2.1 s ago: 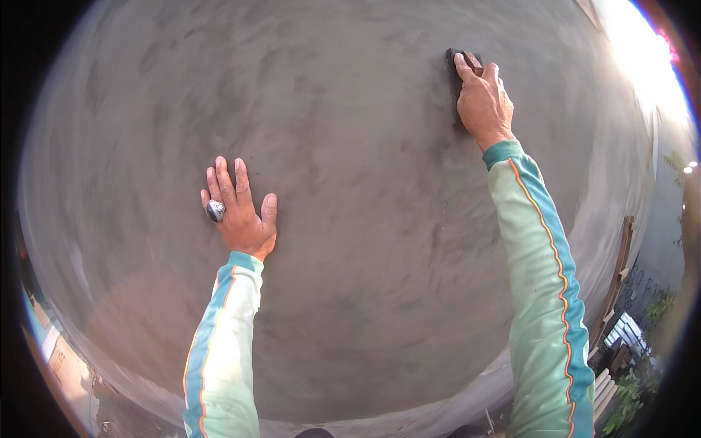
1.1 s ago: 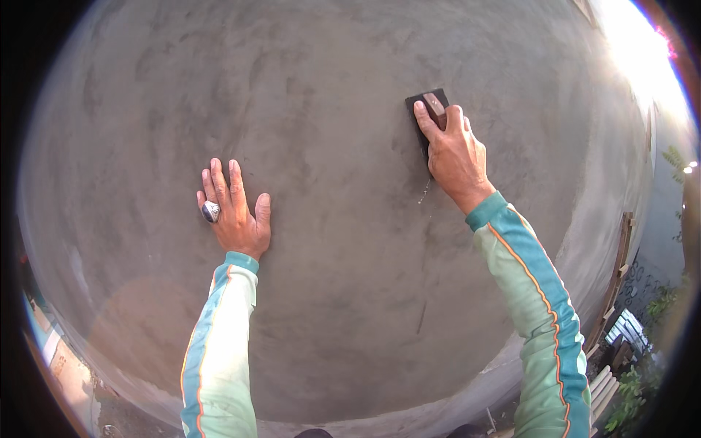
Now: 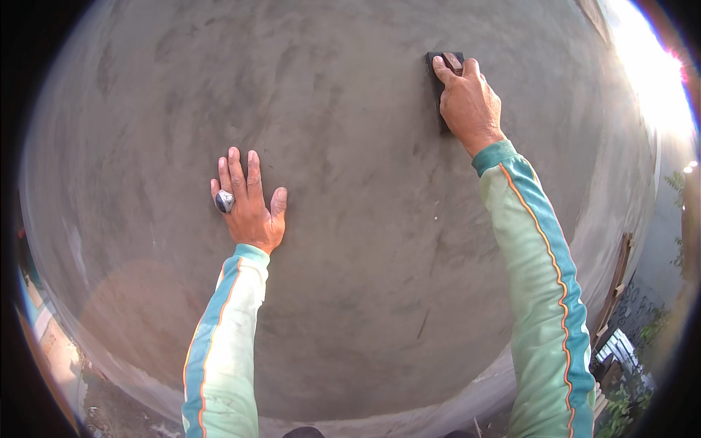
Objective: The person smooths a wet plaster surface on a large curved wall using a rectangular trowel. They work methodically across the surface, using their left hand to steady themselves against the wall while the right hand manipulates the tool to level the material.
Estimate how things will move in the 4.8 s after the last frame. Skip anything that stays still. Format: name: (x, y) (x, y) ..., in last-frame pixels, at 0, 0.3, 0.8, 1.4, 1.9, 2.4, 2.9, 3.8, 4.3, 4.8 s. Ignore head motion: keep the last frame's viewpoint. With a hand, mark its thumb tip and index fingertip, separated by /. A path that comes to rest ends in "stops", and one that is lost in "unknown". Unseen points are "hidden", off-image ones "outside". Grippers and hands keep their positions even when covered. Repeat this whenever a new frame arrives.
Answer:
black rectangular trowel with wooden handle: (447, 90) (447, 70) (453, 78) (454, 33) (398, 35) (428, 48) (390, 21) (437, 97) (534, 109) (526, 128)
left hand: (281, 186)/(253, 152) (279, 192)/(252, 157) (282, 188)/(257, 154) (291, 185)/(263, 151) (293, 180)/(267, 146) (297, 178)/(271, 143) (303, 174)/(278, 140) (305, 169)/(282, 135) (297, 165)/(272, 130) (300, 160)/(274, 125)
right hand: (457, 100)/(442, 70) (452, 72)/(440, 48) (458, 66)/(447, 48) (455, 30)/(445, 13) (405, 25)/(388, 6) (433, 35)/(420, 17) (393, 19)/(382, 9) (442, 101)/(429, 75) (532, 117)/(531, 93) (532, 122)/(531, 100)

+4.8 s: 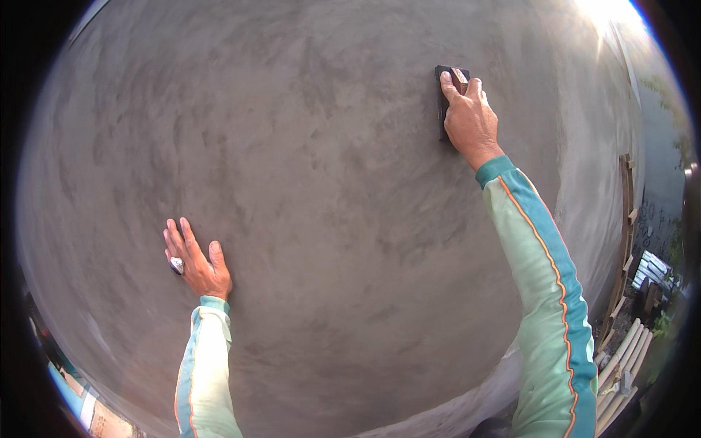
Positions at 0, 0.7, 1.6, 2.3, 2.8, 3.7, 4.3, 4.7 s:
black rectangular trowel with wooden handle: (452, 102) (446, 121) (423, 74) (472, 89) (445, 117) (420, 84) (410, 128) (419, 29)
right hand: (457, 91)/(447, 66) (452, 122)/(438, 94) (426, 66)/(411, 47) (475, 89)/(466, 69) (451, 105)/(438, 81) (414, 90)/(401, 68) (414, 119)/(401, 91) (425, 19)/(412, 3)

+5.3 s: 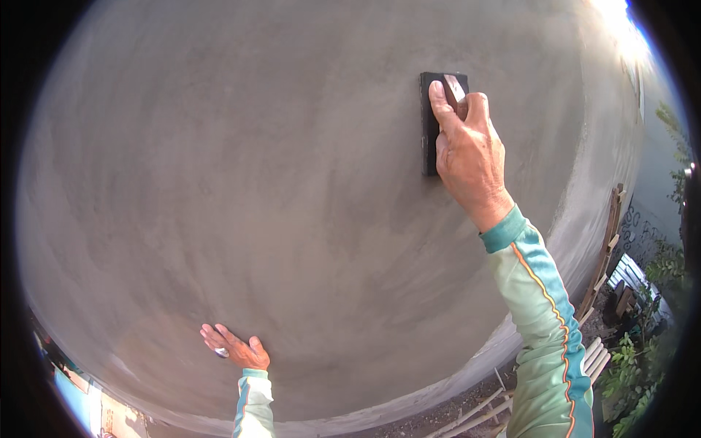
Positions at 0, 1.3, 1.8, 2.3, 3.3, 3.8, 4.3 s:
black rectangular trowel with wooden handle: (444, 123) (505, 85) outside outside (548, 206) (558, 188) (557, 190)
left hand: (252, 336)/(215, 323) (296, 71)/(273, 18) (311, 84)/(287, 30) (308, 78)/(283, 23) (302, 67)/(276, 13) (306, 63)/(281, 10) (311, 61)/(287, 8)
right hand: (454, 122)/(436, 82) (506, 95)/(502, 59) outside outside (550, 203)/(558, 189) (557, 197)/(565, 176) (556, 196)/(564, 177)

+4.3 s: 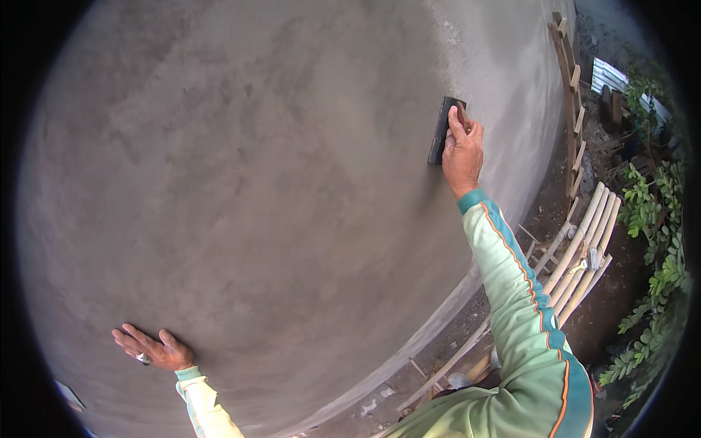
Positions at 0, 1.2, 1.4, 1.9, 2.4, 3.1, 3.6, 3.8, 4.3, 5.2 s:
black rectangular trowel with wooden handle: (447, 131) (444, 132) (447, 128) (437, 137) (423, 131) (421, 97) (430, 70) (399, 84) (398, 48) outside
right hand: (450, 137)/(451, 109) (448, 137)/(447, 108) (447, 142)/(444, 112) (441, 138)/(439, 111) (433, 123)/(427, 98) (424, 104)/(418, 73) (434, 74)/(427, 47) (415, 66)/(407, 38) (412, 39)/(398, 13) outside

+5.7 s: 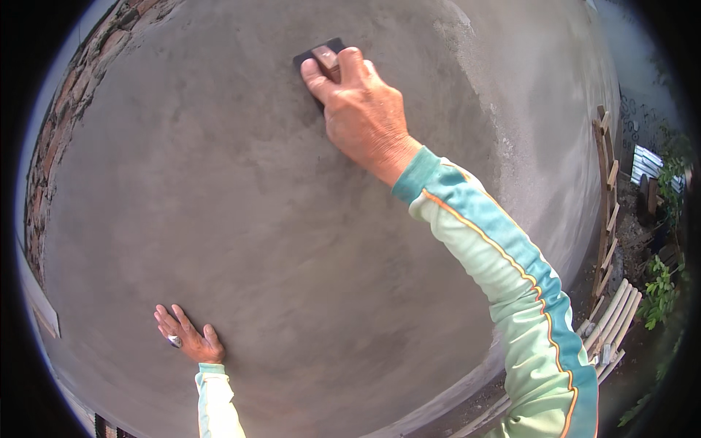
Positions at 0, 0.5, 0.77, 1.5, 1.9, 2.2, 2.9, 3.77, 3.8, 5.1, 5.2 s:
black rectangular trowel with wooden handle: (329, 77) (487, 134) (431, 257) (407, 298) (474, 255) (476, 258) (467, 263) (447, 265) (441, 271) (457, 206) (480, 191)
right hand: (343, 93)/(318, 71) (487, 134)/(485, 110) (435, 256)/(428, 243) (429, 288)/(419, 278) (472, 269)/(473, 249) (476, 269)/(479, 247) (477, 262)/(479, 238) (452, 263)/(447, 239) (452, 263)/(446, 239) (472, 201)/(470, 177) (478, 190)/(481, 164)

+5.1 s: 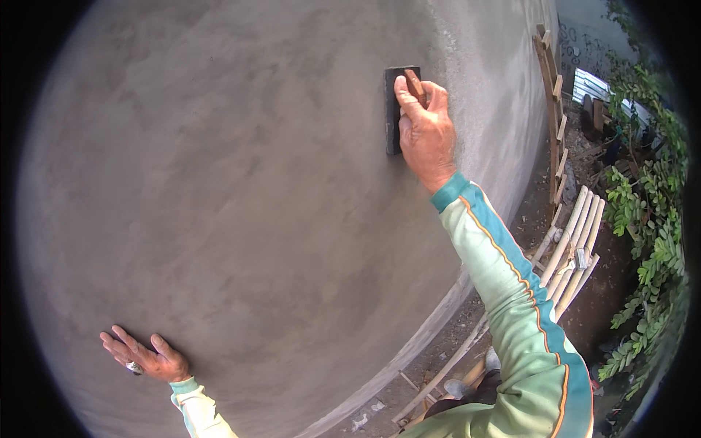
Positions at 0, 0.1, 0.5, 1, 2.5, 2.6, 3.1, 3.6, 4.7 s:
black rectangular trowel with wooden handle: (403, 109) (429, 90) (440, 86) (459, 328) (530, 337) (532, 330) (529, 302) (521, 258) (426, 225)
left hand: (152, 334)/(113, 325) (151, 333)/(113, 324) (149, 337)/(107, 328) (134, 341)/(97, 331) unknown
right hand: (420, 102)/(413, 74) (425, 89)/(425, 60) (440, 94)/(438, 68) (463, 322)/(464, 313) (530, 333)/(540, 326) (530, 327)/(538, 321) (542, 318)/(546, 315) (523, 263)/(523, 253) (436, 218)/(446, 207)

